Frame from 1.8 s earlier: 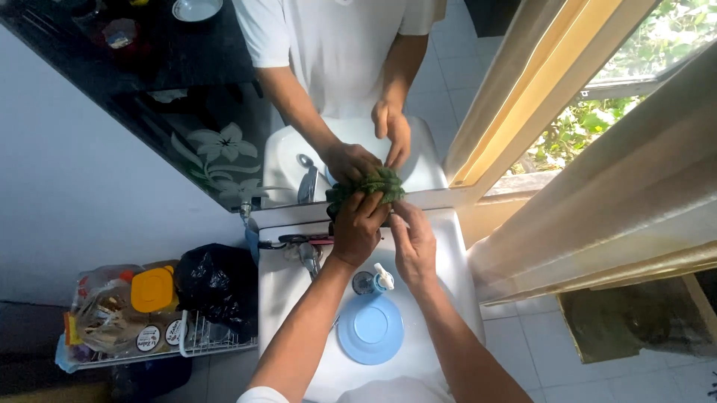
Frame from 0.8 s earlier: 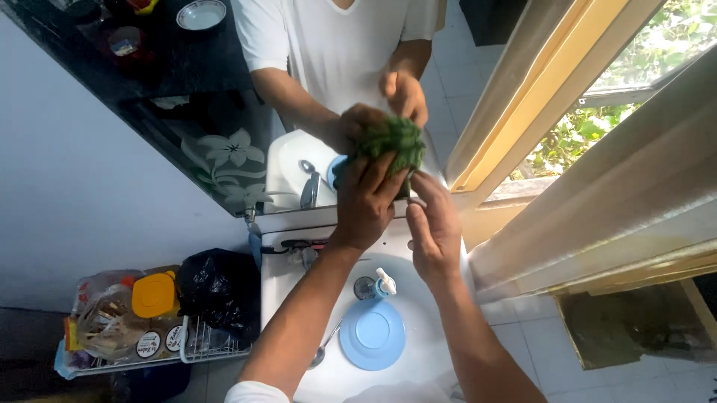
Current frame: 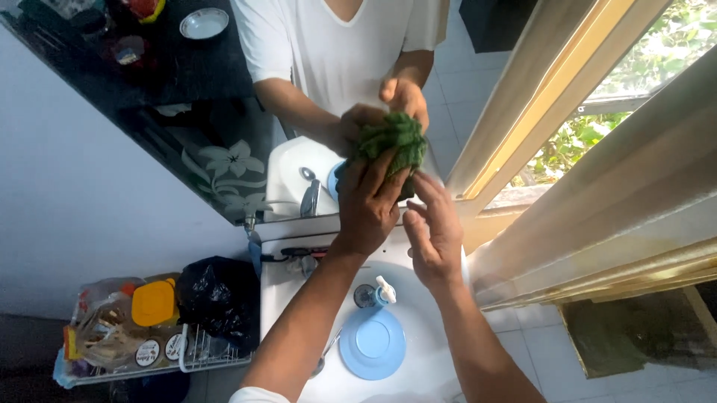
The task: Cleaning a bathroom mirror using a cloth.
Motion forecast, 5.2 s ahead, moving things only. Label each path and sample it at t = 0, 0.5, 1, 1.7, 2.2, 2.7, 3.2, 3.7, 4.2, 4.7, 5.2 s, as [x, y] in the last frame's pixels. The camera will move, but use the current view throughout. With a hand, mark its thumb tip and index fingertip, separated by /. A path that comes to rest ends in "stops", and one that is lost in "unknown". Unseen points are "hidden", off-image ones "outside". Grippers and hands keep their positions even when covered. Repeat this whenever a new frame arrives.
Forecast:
green cloth: [394, 146] [383, 192] [383, 208] [407, 195] [438, 136] [417, 174] [411, 189] [432, 160] [446, 147] [423, 196] [445, 163]
left hand: [394, 192]/[407, 164] [392, 226]/[399, 204] [390, 233]/[398, 219] [411, 226]/[421, 206] [435, 184]/[452, 159] [418, 215]/[427, 189] [415, 222]/[421, 199] [435, 207]/[441, 176] [435, 193]/[456, 167] [424, 226]/[436, 211] [440, 201]/[458, 184]
right hand: [410, 212]/[414, 178] [396, 236]/[400, 215] [398, 240]/[401, 229] [410, 237]/[420, 218] [434, 210]/[444, 172] [417, 216]/[422, 195] [410, 227]/[417, 205] [430, 214]/[437, 182] [454, 228]/[455, 198] [421, 238]/[420, 237] [444, 223]/[445, 208]

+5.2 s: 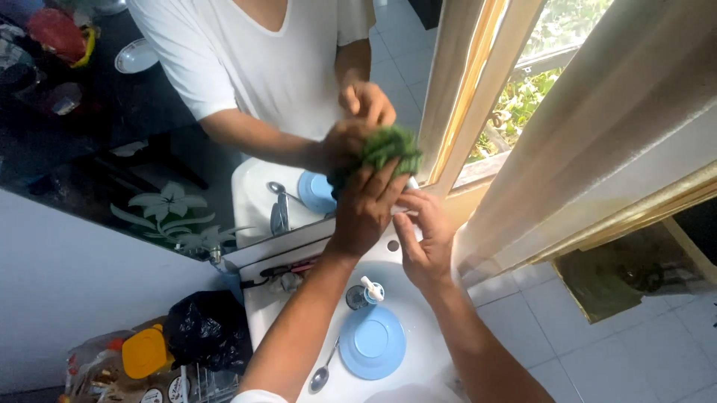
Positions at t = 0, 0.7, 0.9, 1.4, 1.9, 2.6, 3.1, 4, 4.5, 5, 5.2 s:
green cloth: [389, 153] [397, 127] [388, 180] [408, 114] [397, 170] [402, 178] [436, 113] [448, 121] [454, 62] [420, 147] [413, 177]
left hand: [392, 192]/[405, 171] [401, 172]/[413, 150] [394, 212]/[403, 196] [411, 164]/[424, 139] [401, 206]/[412, 187] [406, 215]/[415, 195] [441, 157]/[455, 132] [454, 166]/[469, 139] [461, 121]/[481, 85] [427, 186]/[440, 164] [418, 213]/[427, 195]
right hand: [398, 214]/[396, 199] [393, 210]/[399, 184] [385, 231]/[388, 217] [395, 210]/[408, 170] [387, 228]/[392, 206] [382, 237]/[392, 216] [408, 207]/[427, 163] [423, 207]/[432, 174] [419, 191]/[440, 128] [390, 233]/[410, 196] [388, 236]/[399, 217]

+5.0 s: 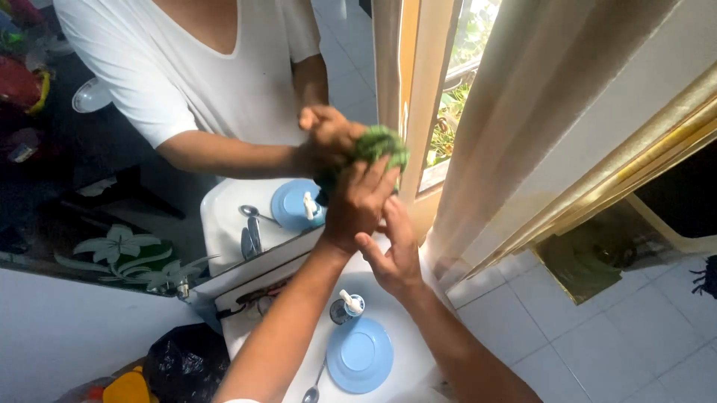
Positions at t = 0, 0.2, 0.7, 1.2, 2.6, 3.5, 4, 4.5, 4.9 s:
green cloth: [376, 151] [378, 180] [390, 116] [388, 181] [380, 157] [382, 206] [386, 143] [380, 141] [370, 201]
left hand: [388, 187]/[396, 165] [387, 214]/[393, 196] [399, 164]/[409, 137] [398, 216]/[403, 197] [395, 202]/[401, 174] [393, 241]/[398, 219] [393, 187]/[402, 164] [387, 183]/[396, 160] [379, 235]/[383, 216]
right hand: [356, 237]/[373, 199] [359, 241]/[369, 221] [368, 212]/[386, 168] [370, 234]/[380, 216] [362, 230]/[373, 194] [368, 264]/[374, 245] [363, 228]/[381, 186] [356, 221]/[371, 187] [354, 255]/[365, 234]

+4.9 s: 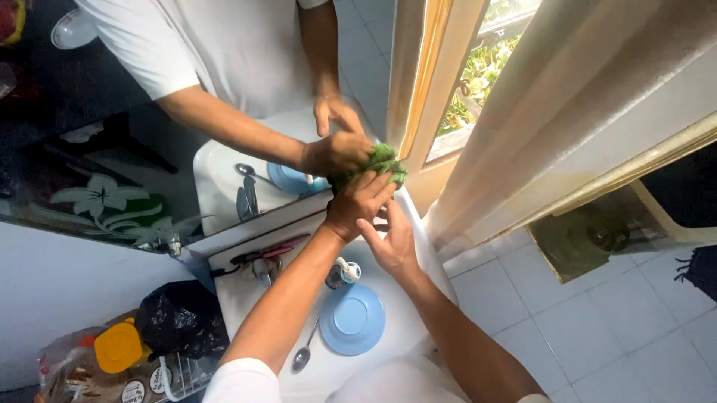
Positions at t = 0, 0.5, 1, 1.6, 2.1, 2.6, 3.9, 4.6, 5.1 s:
green cloth: [380, 166] [378, 67] [381, 139] [361, 144] [364, 143] [415, 112] [363, 153] [316, 177] [363, 140]
left hand: [386, 203]/[392, 183] [382, 129]/[395, 101] [371, 190]/[380, 153] [352, 225]/[348, 190] [359, 212]/[346, 175] [368, 211]/[351, 173] [358, 213]/[337, 174] [348, 218]/[328, 183] [349, 217]/[326, 179]
right hand: [359, 221]/[371, 201] [351, 191]/[365, 131] [390, 182]/[388, 156] [357, 170]/[366, 154] [364, 167]/[373, 147] [411, 130]/[426, 108] [363, 173]/[370, 155] [323, 196]/[331, 187] [361, 159]/[374, 146]

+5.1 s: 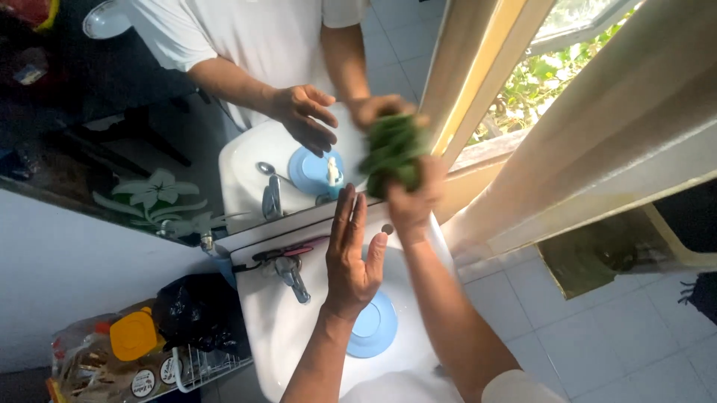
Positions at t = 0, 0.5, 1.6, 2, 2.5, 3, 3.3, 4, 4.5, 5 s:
green cloth: [395, 154] [438, 131] [468, 91] [461, 92] [440, 97] [406, 108] [504, 62] [405, 126] [439, 101] [448, 107]
left hand: [382, 234]/[362, 195] [395, 234]/[376, 193] [396, 235]/[373, 192] [396, 236]/[373, 189] [396, 235]/[373, 187] [401, 232]/[377, 181] [400, 234]/[377, 182] [397, 229]/[363, 171] [389, 231]/[354, 175] [379, 237]/[340, 178]
right hand: [392, 173]/[407, 161] [436, 149]/[451, 130] [464, 110]/[485, 87] [465, 110]/[484, 84] [442, 119]/[464, 88] [413, 139]/[430, 103] [492, 88]/[525, 54] [416, 148]/[439, 116] [439, 124]/[466, 96] [450, 129]/[472, 102]

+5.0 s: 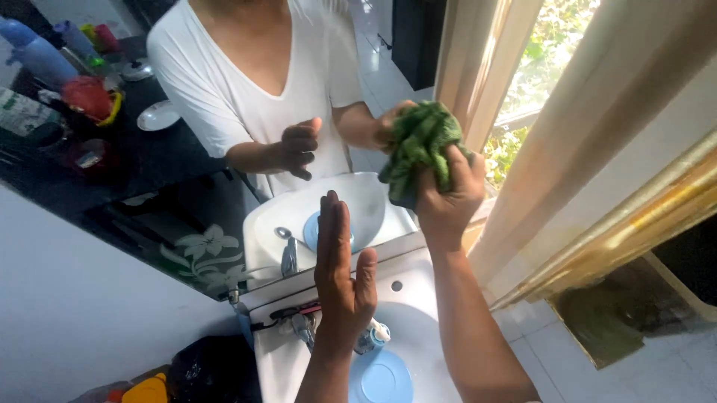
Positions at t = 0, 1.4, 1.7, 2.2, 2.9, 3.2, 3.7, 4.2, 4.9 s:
green cloth: [423, 151] [408, 169] [376, 179] [387, 180] [348, 170] [443, 153] [417, 167] [349, 196] [393, 191]
left hand: [370, 247]/[339, 201] [374, 262]/[345, 215] [370, 260]/[343, 216] [377, 263]/[351, 218] [366, 260]/[338, 213] [355, 259]/[327, 215] [355, 257]/[329, 215] [356, 256]/[330, 214] [368, 251]/[345, 211]
right hand: [427, 168]/[441, 147] [413, 185]/[427, 159] [384, 202]/[392, 179] [391, 202]/[402, 177] [369, 196]/[377, 168] [445, 166]/[465, 147] [424, 180]/[438, 160] [356, 222]/[363, 202] [400, 207]/[411, 189]

